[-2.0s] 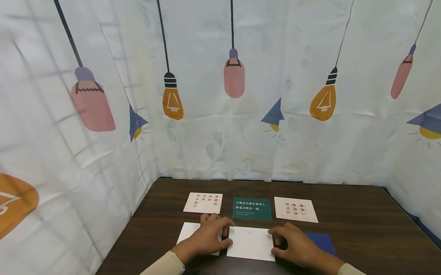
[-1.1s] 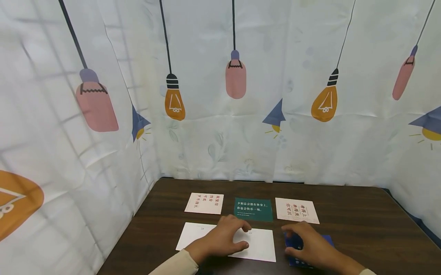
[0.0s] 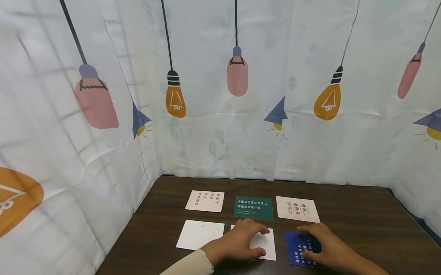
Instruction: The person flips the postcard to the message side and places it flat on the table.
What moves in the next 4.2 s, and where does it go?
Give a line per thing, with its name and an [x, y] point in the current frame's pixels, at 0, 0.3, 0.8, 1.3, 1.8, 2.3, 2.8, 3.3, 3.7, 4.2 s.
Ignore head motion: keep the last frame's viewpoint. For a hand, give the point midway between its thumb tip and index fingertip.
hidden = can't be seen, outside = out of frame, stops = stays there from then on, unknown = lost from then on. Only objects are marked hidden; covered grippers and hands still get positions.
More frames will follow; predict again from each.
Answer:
left hand: [262, 246] [266, 247] [274, 249] [279, 250] [285, 250] [288, 250] [290, 249] stops
right hand: [293, 245] [297, 245] [302, 245] [306, 247] [312, 247] [316, 248] [320, 249] stops

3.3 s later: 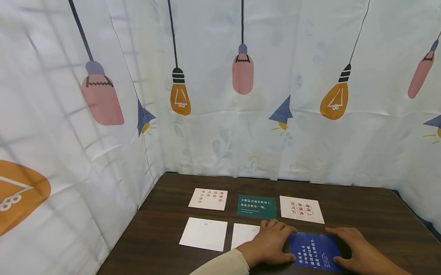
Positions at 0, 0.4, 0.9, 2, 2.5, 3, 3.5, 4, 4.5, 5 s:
blue postcard with white back: [315, 251] [315, 250] [316, 249] [317, 241] [318, 240] [318, 239] [319, 237] [319, 240] [317, 241] [316, 243]
left hand: [293, 248] [292, 245] [293, 247] [290, 236] [286, 244] [287, 240] stops
right hand: [325, 250] [325, 250] [325, 251] [331, 238] [334, 246] [334, 246] [335, 246] [338, 248] [334, 247] [334, 248]

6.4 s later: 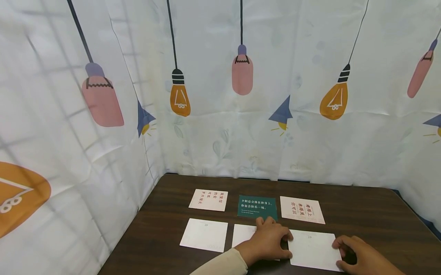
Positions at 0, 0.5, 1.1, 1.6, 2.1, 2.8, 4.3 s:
left hand: [288, 252] [288, 251] [277, 238] [264, 231] [254, 226] [236, 215] [202, 205]
right hand: [333, 261] [333, 260] [318, 246] [303, 234] [293, 227] [280, 219] [255, 209]

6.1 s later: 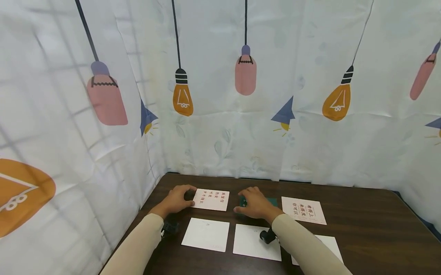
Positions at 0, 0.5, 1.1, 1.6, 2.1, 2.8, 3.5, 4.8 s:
right hand: [230, 205] [224, 204] [221, 203] [221, 202] [219, 202] [218, 200] [220, 196] [224, 200]

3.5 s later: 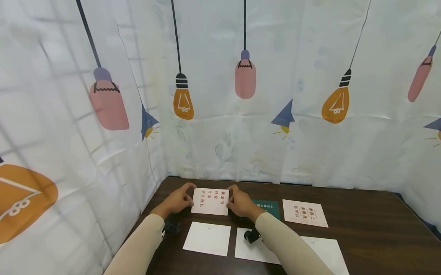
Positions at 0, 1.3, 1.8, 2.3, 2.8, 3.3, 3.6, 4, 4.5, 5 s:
pale pink postcard with red text: [210, 202] [213, 198] [214, 199] [214, 202] [214, 204] [215, 204] [215, 206] [215, 208] stops
left hand: [186, 197] [187, 200] [189, 201] [188, 201] [190, 202] [193, 204] [193, 207] [193, 209] stops
right hand: [220, 199] [225, 203] [225, 205] [226, 205] [224, 206] [224, 208] [223, 209] [223, 212] stops

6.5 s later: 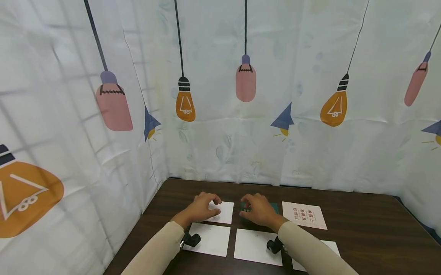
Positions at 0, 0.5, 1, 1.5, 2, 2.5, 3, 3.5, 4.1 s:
left hand: [213, 210] [221, 211] [227, 211] [231, 211] [234, 212] stops
right hand: [234, 210] [242, 212] [250, 213] [257, 213] [264, 213] [269, 214] stops

